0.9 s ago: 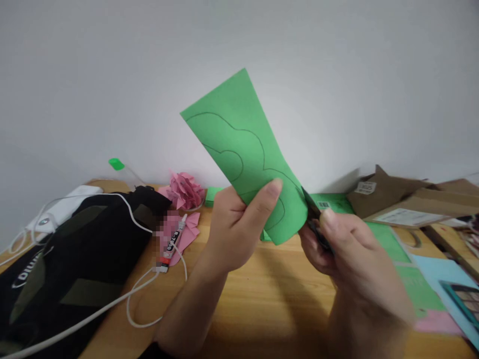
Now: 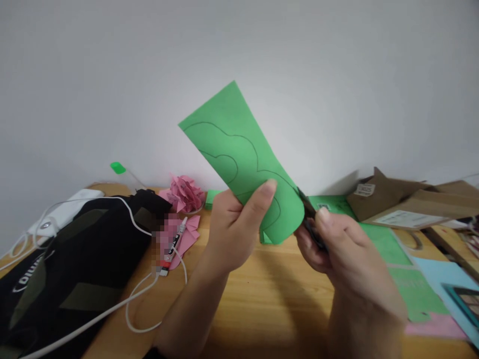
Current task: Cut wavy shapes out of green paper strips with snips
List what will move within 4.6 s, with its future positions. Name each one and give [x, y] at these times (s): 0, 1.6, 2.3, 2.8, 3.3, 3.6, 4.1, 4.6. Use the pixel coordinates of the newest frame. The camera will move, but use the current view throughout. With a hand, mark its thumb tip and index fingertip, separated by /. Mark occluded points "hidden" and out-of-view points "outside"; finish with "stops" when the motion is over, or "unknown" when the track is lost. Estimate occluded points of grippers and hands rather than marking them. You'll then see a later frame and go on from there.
folded green paper with wavy outline: [243, 166] [252, 174] [264, 175] [272, 175] [272, 176] [272, 176] [274, 178] [274, 180]
snips with black blades and blue handles: [314, 221] hidden [339, 232] [333, 224] [332, 225] [330, 225] [328, 224] [327, 223]
left hand: [273, 179]/[271, 217] [286, 172]/[300, 192] unknown

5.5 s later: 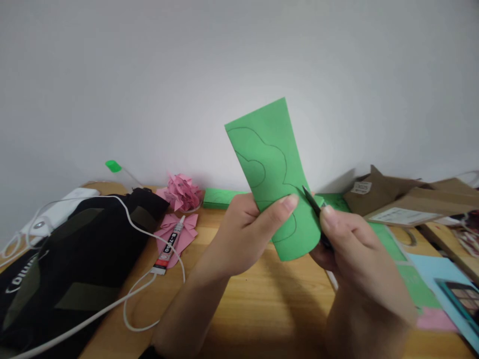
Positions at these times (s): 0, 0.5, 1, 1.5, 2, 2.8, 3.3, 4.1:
folded green paper with wavy outline: [274, 179] [275, 181] [277, 182] [279, 187] [280, 186] [296, 212] [303, 346] hidden
snips with black blades and blue handles: [321, 218] [322, 220] [320, 220] [315, 223] [316, 222] [338, 254] outside hidden
left hand: [301, 194]/[295, 228] [301, 198]/[305, 226] [300, 203]/[280, 237] [299, 208]/[292, 235] [298, 207]/[302, 231] [321, 241]/[295, 277] unknown
right hand: [322, 208]/[330, 258] [319, 210]/[330, 255] [319, 214]/[333, 261] [313, 212]/[333, 258] [318, 213]/[336, 260] [341, 250]/[372, 305] unknown

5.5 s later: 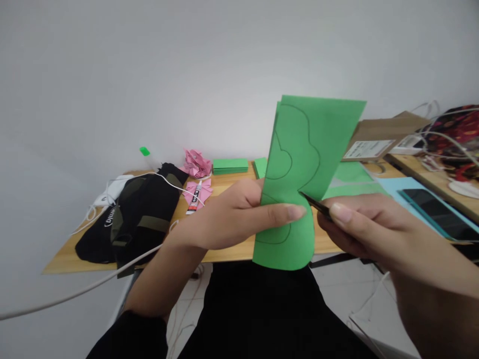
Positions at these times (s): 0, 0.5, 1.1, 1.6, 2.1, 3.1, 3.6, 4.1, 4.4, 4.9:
folded green paper with wavy outline: [297, 182] [298, 182] [297, 180] [286, 182] [275, 185] [255, 179] [268, 185] [277, 186] stops
snips with black blades and blue handles: [326, 211] [325, 211] [322, 207] [311, 206] [296, 202] [301, 219] [294, 207] [294, 202] stops
left hand: [306, 212]/[306, 231] [305, 212]/[301, 226] [303, 209]/[304, 221] [295, 206]/[289, 221] [284, 201]/[278, 220] [268, 191]/[269, 200] [280, 201]/[284, 213] [286, 206]/[295, 218] stops
right hand: [326, 203]/[360, 247] [326, 205]/[356, 246] [319, 199]/[350, 243] [310, 200]/[340, 238] [294, 196]/[322, 228] [308, 218]/[284, 227] [296, 202]/[303, 232] [296, 196]/[298, 229] [298, 199]/[303, 231] [296, 198]/[302, 229]

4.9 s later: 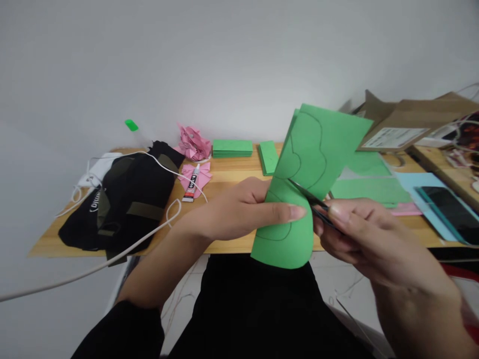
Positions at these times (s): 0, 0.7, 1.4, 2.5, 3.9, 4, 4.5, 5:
folded green paper with wavy outline: [300, 183] [299, 184] [296, 184] [285, 182] [292, 193] [292, 195] [280, 181] [258, 159]
snips with black blades and blue handles: [320, 208] [317, 206] [319, 204] [329, 162] [329, 169] [325, 172] [308, 156] [321, 170]
left hand: [306, 213]/[324, 232] [307, 212]/[322, 231] [307, 206]/[310, 227] [306, 198]/[305, 208] [290, 180]/[275, 206] [291, 185]/[276, 208] [284, 174]/[264, 195] [254, 154]/[249, 180]
right hand: [327, 204]/[325, 241] [325, 205]/[319, 237] [325, 199]/[320, 235] [295, 177]/[327, 202] [300, 186]/[321, 205] [300, 188]/[323, 205] [293, 170]/[312, 184] [299, 175]/[297, 186]

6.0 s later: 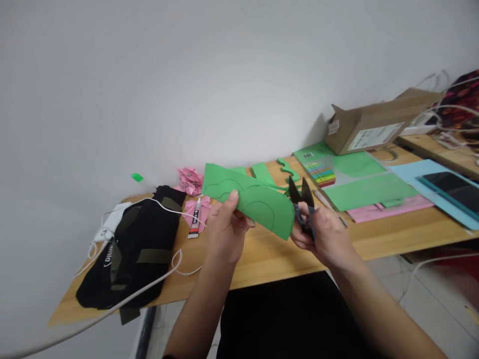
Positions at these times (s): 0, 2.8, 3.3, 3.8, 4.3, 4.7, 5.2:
folded green paper with wavy outline: [249, 198] [280, 216] [280, 215] [276, 214] stops
snips with black blades and blue handles: [304, 207] [294, 210] [287, 211] [284, 216] [281, 208] [280, 215] [280, 215]
left hand: [244, 187]/[243, 204] [275, 207]/[278, 241] [266, 205]/[274, 240] [263, 206]/[271, 240] [263, 202]/[270, 239] [261, 205]/[274, 240] [258, 205]/[271, 239]
right hand: [310, 206]/[294, 225] [282, 223]/[280, 240] [278, 221]/[281, 246] [275, 224]/[281, 249] [276, 223]/[282, 244] [271, 219]/[273, 243] [270, 220]/[274, 243]

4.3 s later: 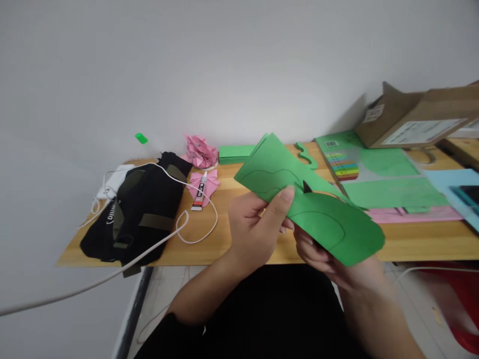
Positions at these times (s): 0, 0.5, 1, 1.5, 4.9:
folded green paper with wavy outline: [305, 201] [303, 200] [302, 200] [301, 202] [286, 196]
snips with black blades and blue handles: [310, 195] [309, 203] [307, 203] [305, 209] hidden
left hand: [294, 185]/[293, 227] [291, 187]/[296, 228] [286, 188]/[293, 227] [282, 191]/[292, 226] [273, 182]/[273, 213]

